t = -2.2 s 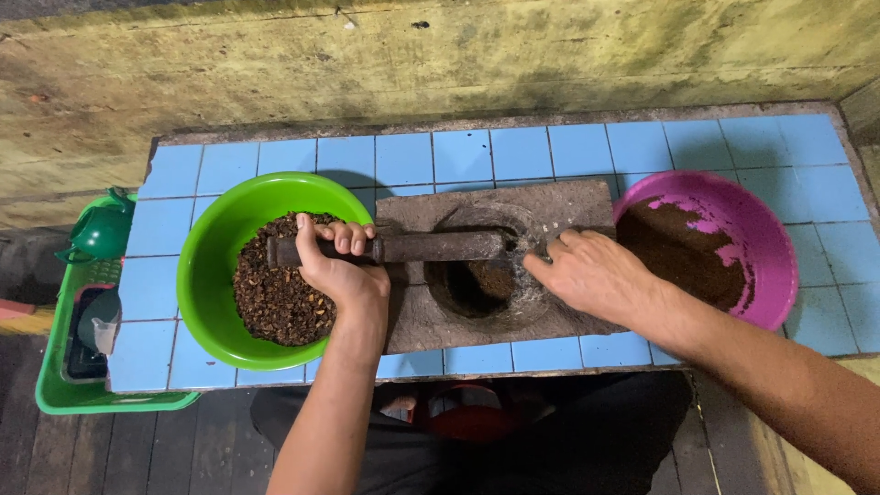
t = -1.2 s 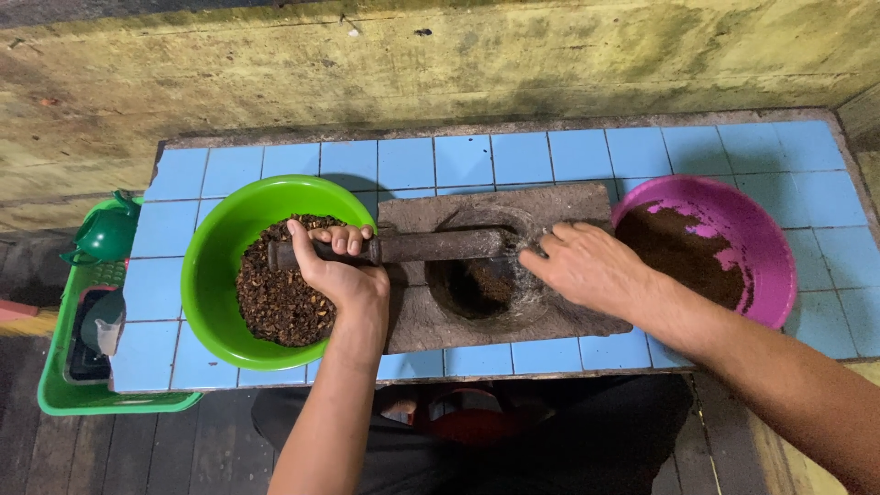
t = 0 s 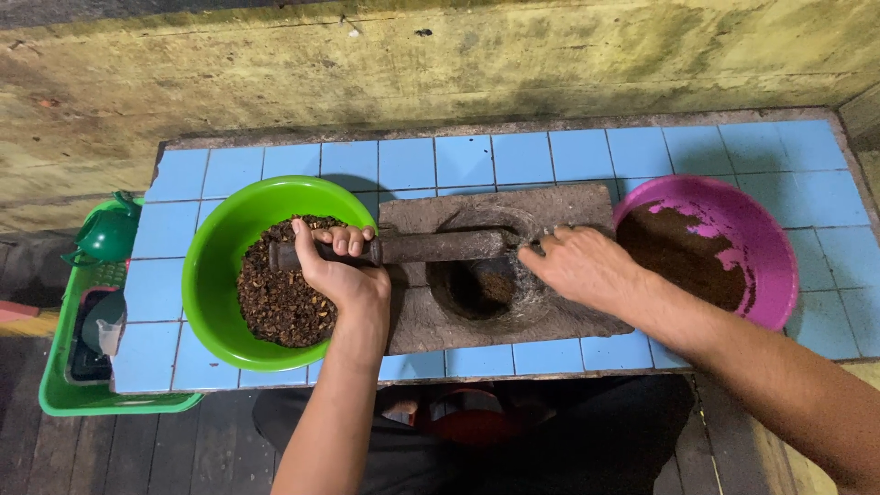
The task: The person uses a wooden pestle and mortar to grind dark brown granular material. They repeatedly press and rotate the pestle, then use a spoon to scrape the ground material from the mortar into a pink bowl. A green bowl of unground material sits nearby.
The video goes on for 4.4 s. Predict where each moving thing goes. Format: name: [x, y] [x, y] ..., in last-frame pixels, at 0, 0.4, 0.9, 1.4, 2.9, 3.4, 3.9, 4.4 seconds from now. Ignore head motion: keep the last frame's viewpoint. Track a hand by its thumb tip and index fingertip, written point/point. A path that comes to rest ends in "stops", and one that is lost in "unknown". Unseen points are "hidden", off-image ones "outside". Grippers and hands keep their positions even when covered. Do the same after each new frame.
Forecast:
metal spoon: [510, 253] [512, 258] [517, 274] [514, 250] [514, 269] [517, 256] [520, 282] [516, 249]
right hand: [547, 258]/[537, 256] [549, 268]/[531, 258] [560, 268]/[552, 275] [555, 259]/[539, 250] [552, 270]/[541, 264] [557, 270]/[543, 264] [558, 276]/[546, 274] [539, 263]/[532, 257]

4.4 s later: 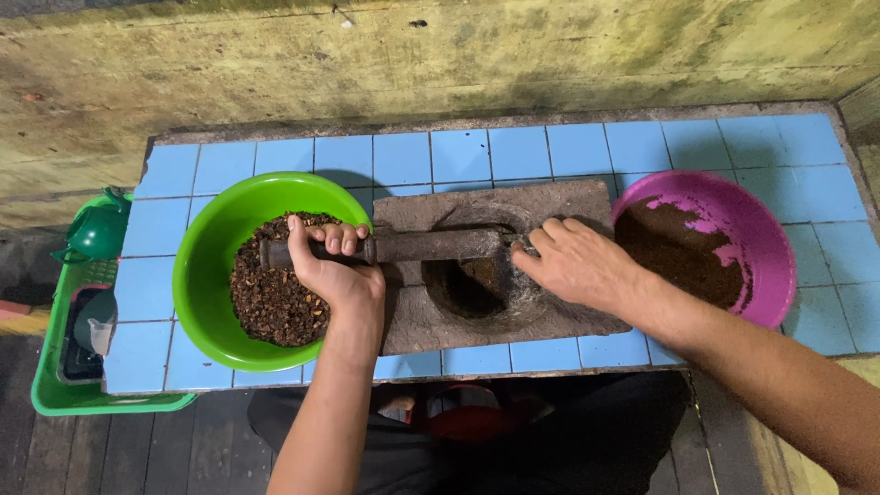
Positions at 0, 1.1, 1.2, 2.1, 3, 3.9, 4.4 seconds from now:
dark wooden pestle: [381, 247] [381, 247] [381, 247] [380, 247] [379, 248] [415, 245] [412, 229]
metal spoon: [512, 245] [511, 260] [511, 249] [525, 276] [523, 272] [563, 209] [551, 202]
left hand: [290, 220]/[318, 242] [288, 219]/[317, 241] [288, 219]/[318, 240] [289, 219]/[319, 239] [287, 220]/[317, 242] [378, 189]/[400, 220] [357, 179]/[376, 224]
right hand: [534, 259]/[528, 253] [552, 268]/[546, 264] [548, 268]/[543, 262] [567, 281]/[558, 280] [564, 281]/[556, 279] [600, 204]/[574, 199] [581, 198]/[562, 194]

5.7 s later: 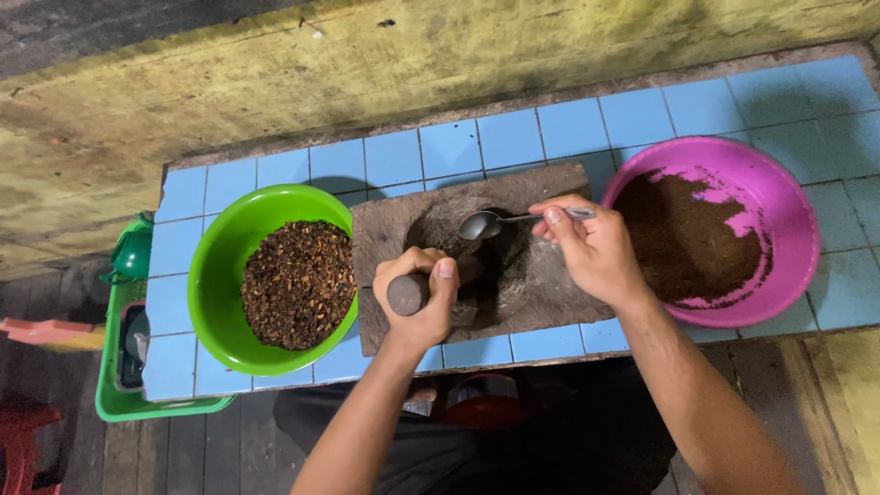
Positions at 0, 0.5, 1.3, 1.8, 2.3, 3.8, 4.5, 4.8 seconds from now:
dark wooden pestle: [435, 279] [401, 280] [418, 276] [409, 282] [421, 278] [416, 293] [417, 298] [445, 296]
left hand: [443, 250]/[447, 289] [375, 244]/[396, 280] [401, 246]/[415, 279] [408, 257]/[405, 298] [419, 240]/[425, 283] [415, 292]/[400, 312] [404, 285]/[413, 324] [446, 303]/[441, 329]

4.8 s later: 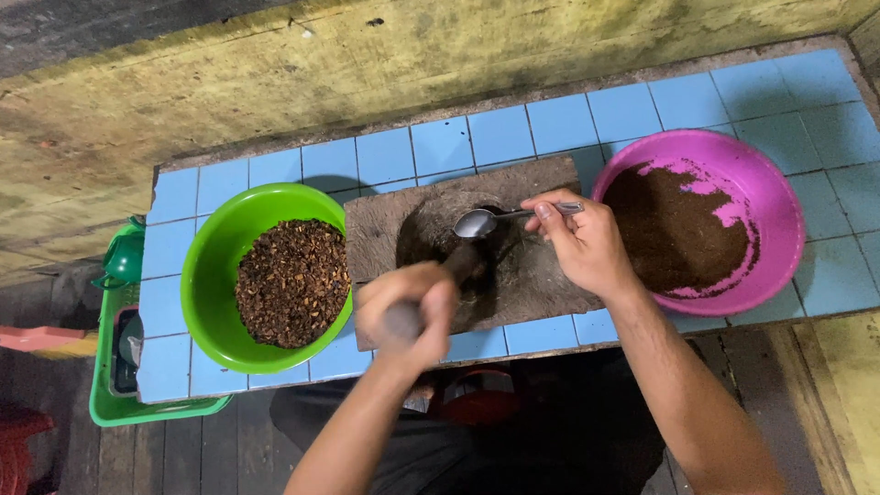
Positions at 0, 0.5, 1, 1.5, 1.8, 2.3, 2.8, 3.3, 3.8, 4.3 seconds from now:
dark wooden pestle: [435, 286] [431, 295] [439, 302] [418, 292] [390, 286] [444, 264] [405, 274] [423, 269] [403, 279] [418, 273]
left hand: [436, 292]/[431, 319] [439, 281]/[442, 315] [448, 328]/[443, 350] [416, 268]/[421, 305] [389, 292]/[391, 328] [463, 237]/[457, 265] [406, 252]/[410, 286] [435, 234]/[436, 269] [401, 259]/[409, 293] [424, 236]/[429, 279]

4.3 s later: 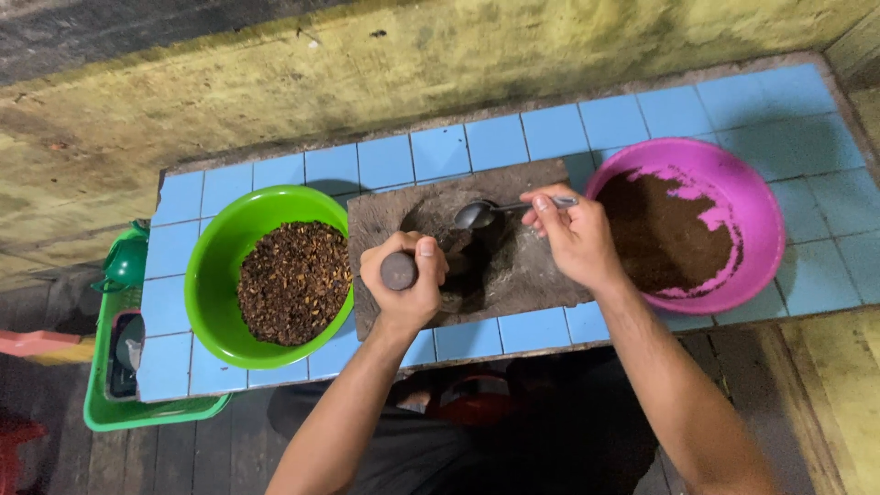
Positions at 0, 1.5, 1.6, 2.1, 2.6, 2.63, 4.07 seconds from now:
dark wooden pestle: [424, 268] [432, 262] [428, 262] [403, 268] [427, 265] [426, 266] [380, 293]
left hand: [430, 233]/[434, 274] [440, 238]/[437, 264] [451, 237]/[448, 254] [410, 234]/[411, 278] [457, 250]/[451, 270] [457, 252]/[452, 273] [348, 290]/[370, 329]

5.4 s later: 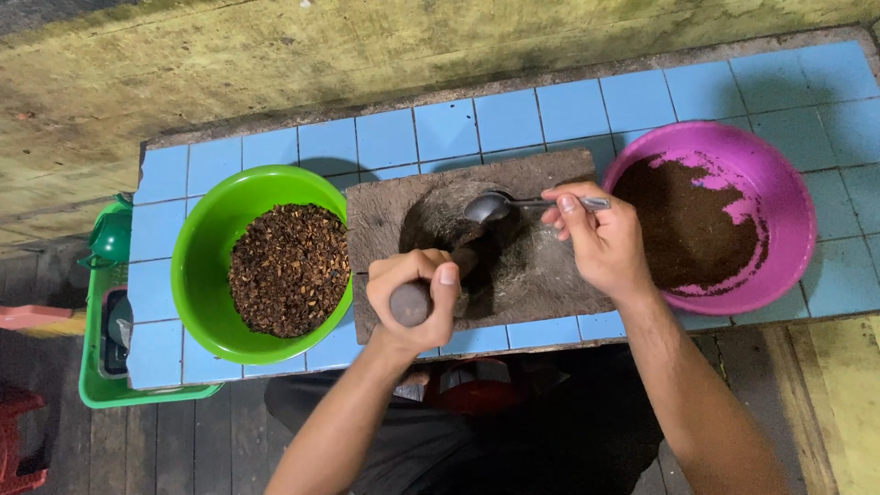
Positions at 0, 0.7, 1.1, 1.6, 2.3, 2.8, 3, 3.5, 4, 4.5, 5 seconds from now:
dark wooden pestle: [436, 282] [381, 314] [430, 273] [403, 314] [430, 297] [450, 290] [455, 300] [358, 333] [389, 310] [421, 288] [417, 299]
metal spoon: [533, 202] [532, 200] [531, 195] [534, 203] [535, 199] [536, 195] [536, 201] [521, 200] [500, 207] [497, 207] [517, 186]
left hand: [445, 255]/[436, 299] [332, 359]/[360, 389] [447, 250]/[442, 287] [387, 333]/[398, 364] [442, 282]/[447, 310] [474, 323]/[463, 347] [483, 316]/[471, 344] [304, 369]/[341, 389] [388, 319]/[386, 349] [428, 255]/[430, 299] [412, 300]/[408, 346]
right hand: [564, 195]/[544, 195] [562, 193]/[543, 192] [563, 193]/[543, 191] [564, 200]/[546, 198] [565, 193]/[545, 192] [569, 188]/[547, 188] [567, 188]/[547, 190] [548, 189]/[529, 184] [510, 190]/[499, 203] [514, 189]/[504, 201] [544, 164]/[523, 177]

